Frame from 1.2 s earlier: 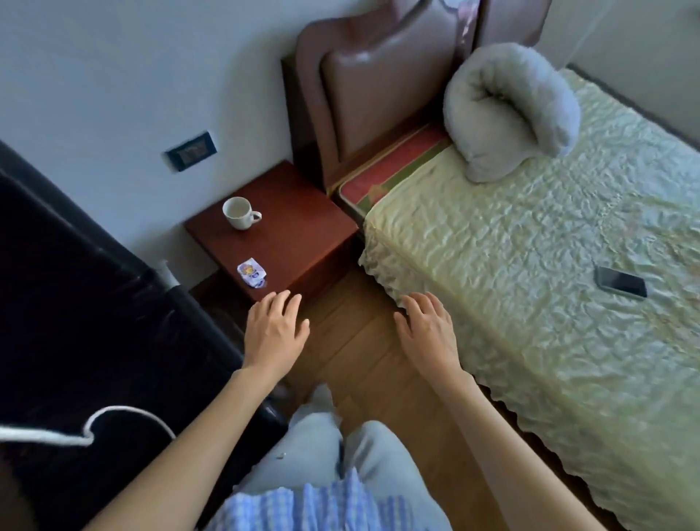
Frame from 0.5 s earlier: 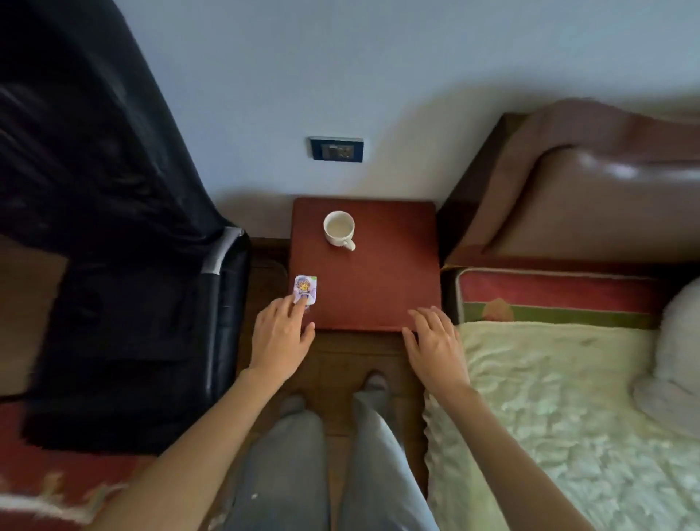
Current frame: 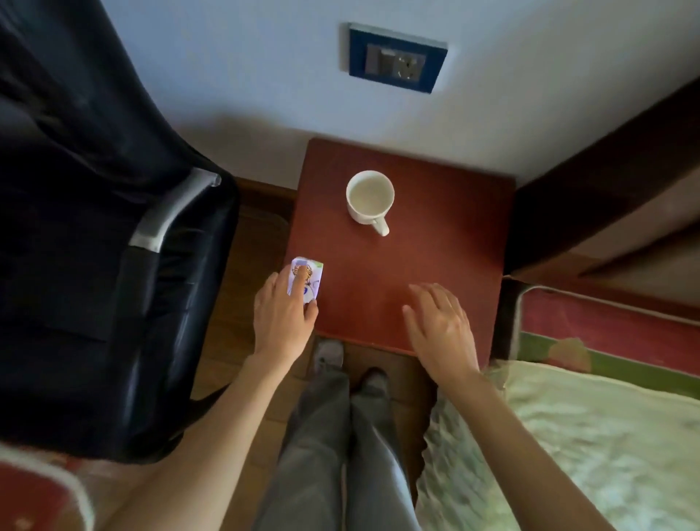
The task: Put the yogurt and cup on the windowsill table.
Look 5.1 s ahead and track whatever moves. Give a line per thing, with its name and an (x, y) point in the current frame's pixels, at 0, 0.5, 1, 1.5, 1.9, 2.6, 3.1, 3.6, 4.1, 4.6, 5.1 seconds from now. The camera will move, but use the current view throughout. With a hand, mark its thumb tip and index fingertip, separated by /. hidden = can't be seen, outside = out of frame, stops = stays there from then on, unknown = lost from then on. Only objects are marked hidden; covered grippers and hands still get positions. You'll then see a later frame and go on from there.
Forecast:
small purple yogurt tub: (306, 279) (311, 285) (308, 281) (274, 277) (164, 519) hidden hidden hidden hidden hidden hidden
white ceramic mug: (370, 199) (370, 199) (371, 197) (392, 259) (452, 388) outside hidden hidden hidden hidden hidden
left hand: (312, 306)/(301, 271) (312, 298)/(304, 259) (308, 285)/(305, 262) (271, 280)/(274, 249) (155, 527)/(136, 492) unknown
right hand: (409, 307)/(413, 289) (380, 251)/(391, 230) (377, 219)/(383, 228) (408, 260)/(413, 268) (487, 405)/(503, 409) unknown

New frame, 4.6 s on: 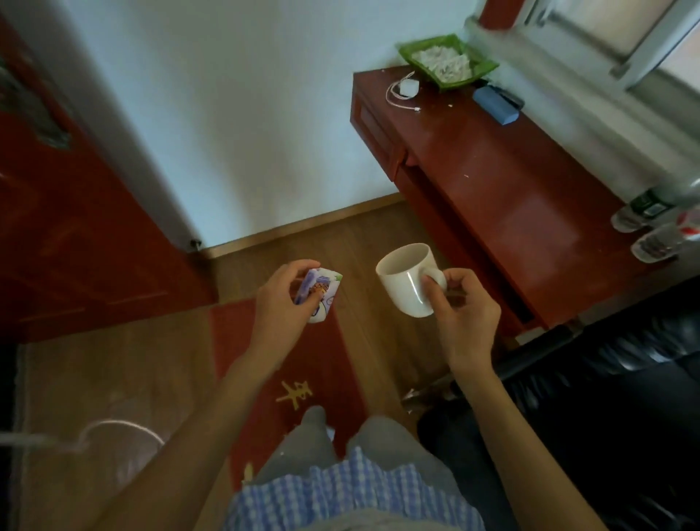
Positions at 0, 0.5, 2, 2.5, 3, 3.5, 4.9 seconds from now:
small purple yogurt tub: (318, 293) (331, 188) (462, 107) (455, 111) (470, 108) stops
white ceramic mug: (409, 280) (399, 195) (522, 122) (521, 122) (526, 127) (527, 128) (592, 173)
left hand: (321, 288)/(319, 267) (334, 186)/(335, 171) (462, 108)/(471, 101) (450, 110)/(459, 103) (467, 107)/(473, 101) (466, 116)/(472, 105) (465, 159)/(475, 152)
right hand: (426, 280)/(436, 285) (414, 191)/(418, 189) (531, 119)/(534, 121) (530, 120)/(533, 122) (535, 124)/(539, 126) (536, 127)/(539, 127) (598, 171)/(592, 179)

